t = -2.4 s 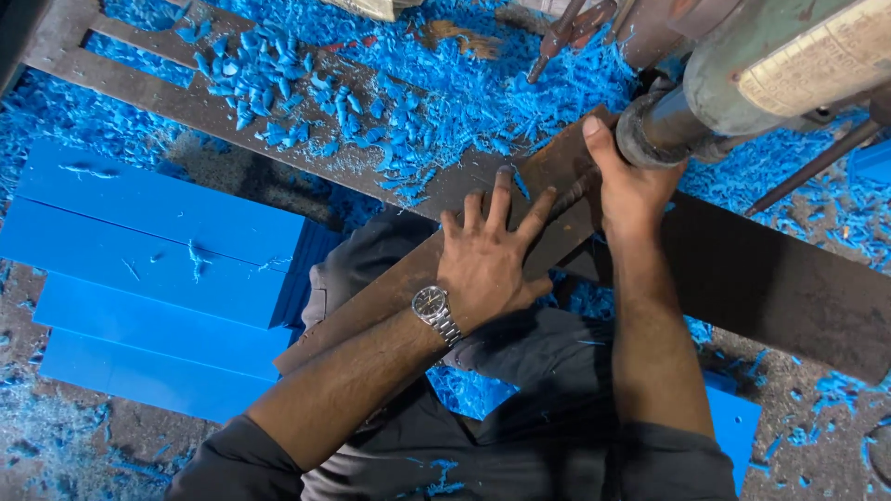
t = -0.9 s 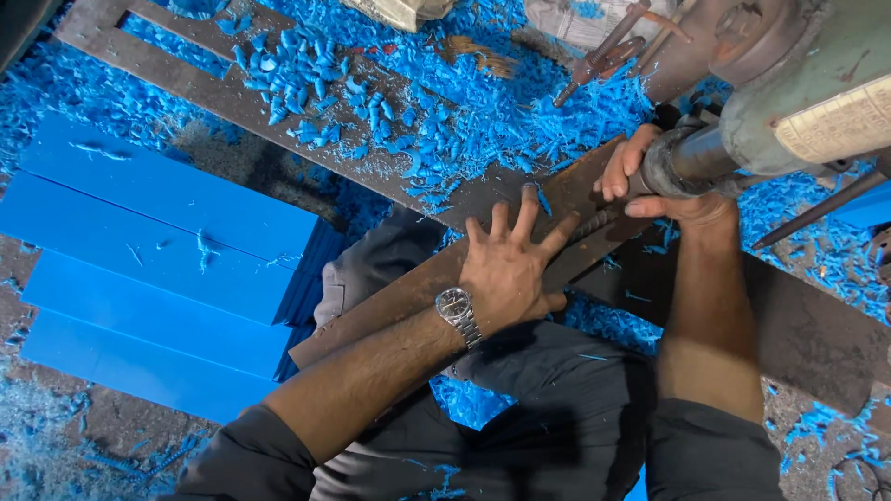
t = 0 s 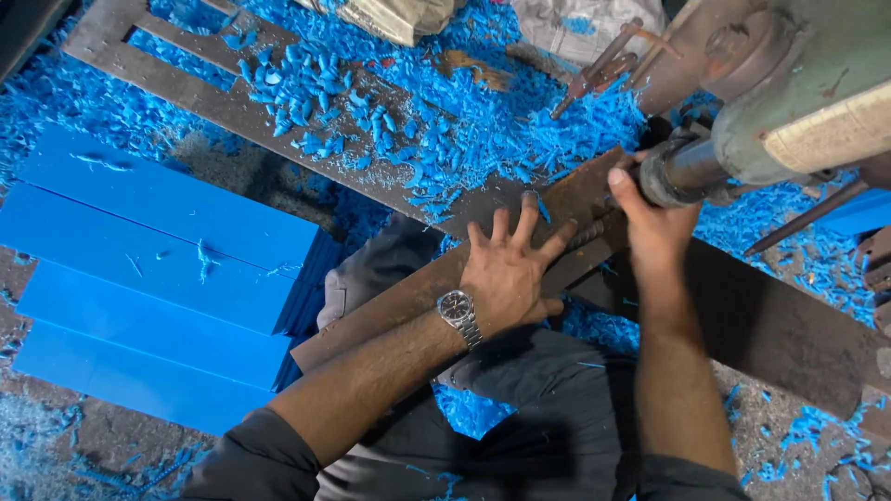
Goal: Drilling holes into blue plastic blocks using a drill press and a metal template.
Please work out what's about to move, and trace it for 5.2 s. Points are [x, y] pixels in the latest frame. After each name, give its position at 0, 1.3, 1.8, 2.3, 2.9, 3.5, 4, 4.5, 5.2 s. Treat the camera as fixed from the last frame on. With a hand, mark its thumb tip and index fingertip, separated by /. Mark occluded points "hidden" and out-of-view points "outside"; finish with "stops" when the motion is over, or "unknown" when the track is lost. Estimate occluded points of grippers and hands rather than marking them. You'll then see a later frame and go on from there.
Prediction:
right hand: [606, 180]/[630, 162] [615, 180]/[642, 162] [620, 219]/[626, 184] [626, 201]/[641, 167] [625, 199]/[642, 165] [624, 189]/[646, 157] [631, 154]/[668, 146] [616, 172]/[639, 163] [634, 164]/[673, 156]

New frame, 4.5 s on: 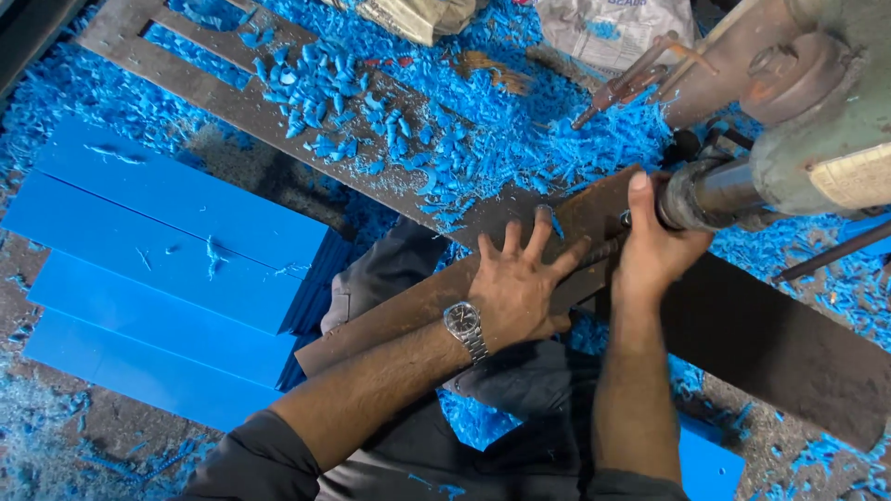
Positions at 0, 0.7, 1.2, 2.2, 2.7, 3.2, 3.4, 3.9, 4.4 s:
right hand: [630, 184]/[655, 175] [650, 176]/[690, 169] [630, 210]/[644, 182] [649, 196]/[676, 171] [651, 168]/[685, 167] [627, 202]/[646, 180] [646, 162]/[688, 161] [625, 198]/[647, 175] [650, 241]/[647, 199]

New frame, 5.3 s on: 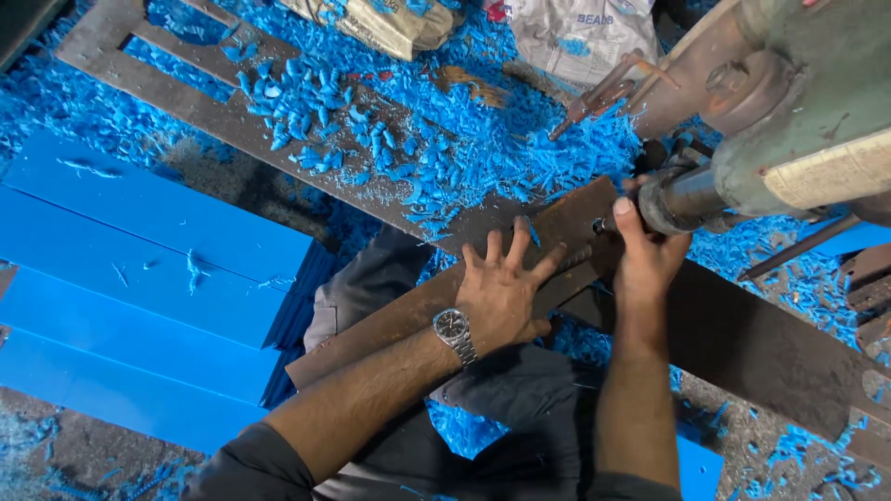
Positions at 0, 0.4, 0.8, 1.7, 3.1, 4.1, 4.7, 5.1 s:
rusty metal template plate with two holes: [468, 296] [468, 288] [474, 297] [471, 309] [497, 314] [497, 314] [489, 300] [488, 289]
thin dark metal file: [574, 259] [580, 258] [581, 262] [583, 261] [502, 192] [525, 358] hidden hidden
drill press chuck: [633, 214] [639, 214] [642, 220] [643, 229] stops
spoked drill press feed handle: [870, 214] [870, 214] [870, 214] outside outside outside stops
left hand: [545, 330]/[565, 243] [546, 332]/[569, 244] [545, 334]/[567, 246] [543, 333]/[567, 247] [475, 213]/[462, 201] [529, 444]/[527, 407] [470, 385]/[464, 346] [524, 317]/[518, 288]
right hand: [608, 211]/[628, 183] [640, 196]/[667, 184] [618, 234]/[636, 207] [838, 278]/[797, 301] [769, 241]/[742, 246] [518, 379]/[503, 392] [504, 274]/[504, 282] [497, 281]/[517, 256]

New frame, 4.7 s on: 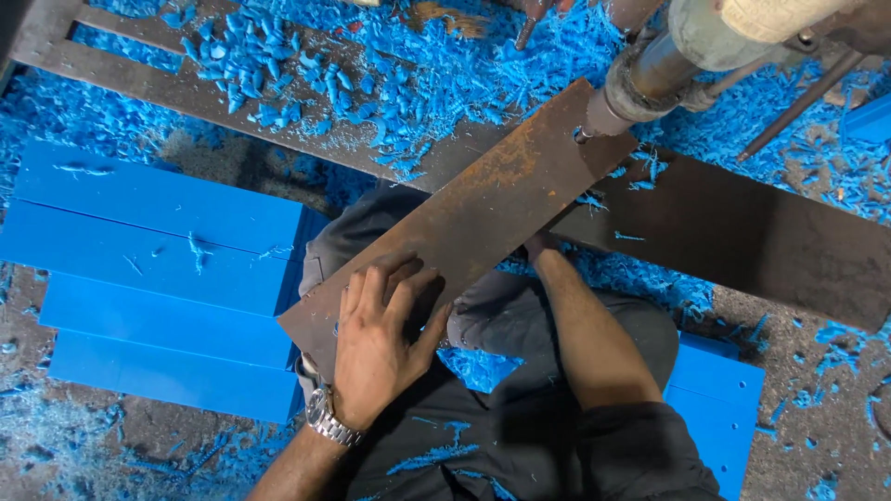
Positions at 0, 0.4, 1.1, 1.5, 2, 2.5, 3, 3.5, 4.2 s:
rusty metal template plate with two holes: [457, 225] [454, 214] [463, 248] [463, 248] [463, 248] [463, 248] [463, 248] [463, 248] [451, 243]
spoked drill press feed handle: [863, 35] [863, 35] [863, 35] outside outside outside outside outside outside
left hand: [446, 311]/[431, 272] [482, 229]/[469, 199] outside outside outside outside outside [582, 118]/[561, 76] [551, 244]/[553, 151]
right hand: [505, 218]/[508, 227] [498, 225]/[516, 197] outside outside outside/[868, 33] outside/[848, 45] outside/[849, 50] outside/[855, 45] outside/[850, 46]

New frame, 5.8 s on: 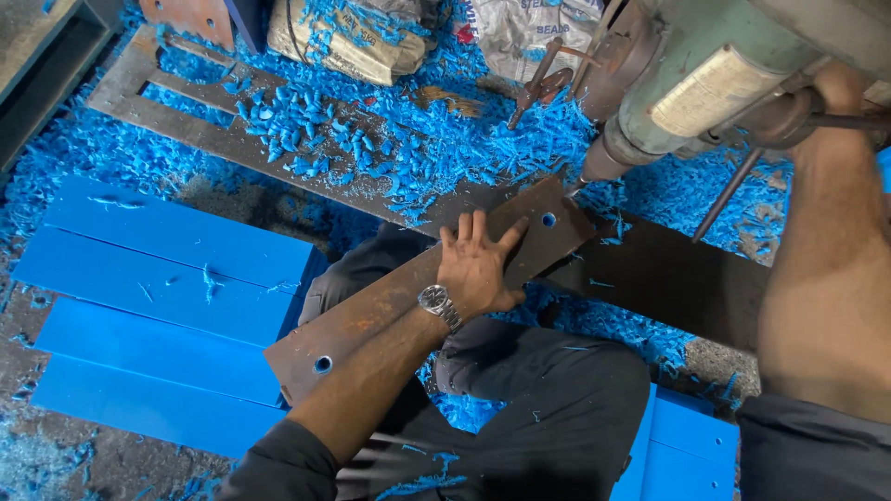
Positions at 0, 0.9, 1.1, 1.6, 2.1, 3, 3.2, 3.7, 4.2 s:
rusty metal template plate with two holes: [434, 289] [451, 429] [455, 453] [454, 456] [480, 403] [482, 346] [473, 363] stops
blue plastic block with two holes: hidden hidden hidden hidden outside outside outside [694, 490] [673, 485]
spoked drill press feed handle: [782, 118] [702, 239] stops
left hand: [516, 300]/[522, 216] outside/[589, 460] outside/[590, 484] outside/[501, 454] [456, 485]/[515, 409] [454, 392]/[522, 334] [460, 404]/[517, 347] outside outside
right hand: outside [636, 450]/[616, 426] [628, 470]/[613, 456] [615, 482]/outside [666, 432]/[660, 439] outside/[539, 449] outside [653, 497]/[696, 499] [642, 483]/[699, 489]

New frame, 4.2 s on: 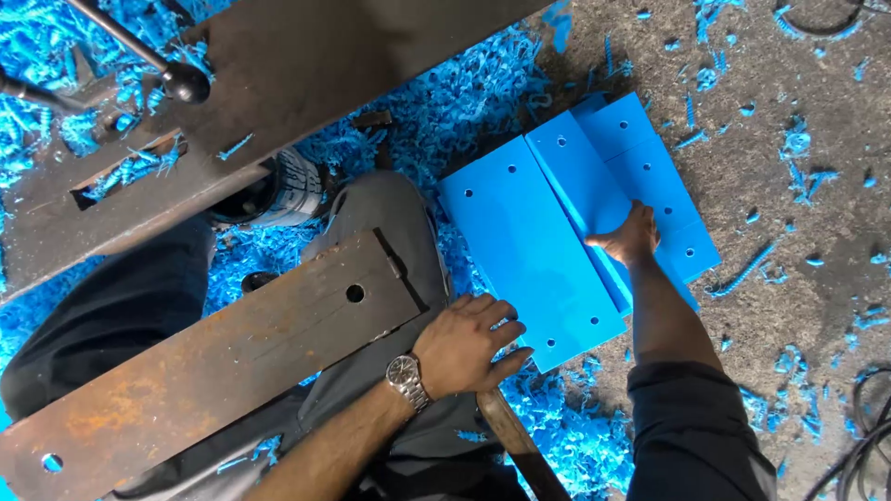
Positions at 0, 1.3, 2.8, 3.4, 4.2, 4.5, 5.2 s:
rusty metal template plate with two holes: [206, 376] [206, 376] [235, 407] [226, 392] [192, 451] stops
left hand: [526, 359]/[516, 336] [518, 361]/[510, 338] [240, 465]/outside [266, 459]/[235, 496] outside outside outside
right hand: [587, 239]/[639, 197] [592, 218]/[627, 196] [190, 432]/[167, 417] [184, 412]/[157, 400] outside outside [492, 285]/[477, 280]

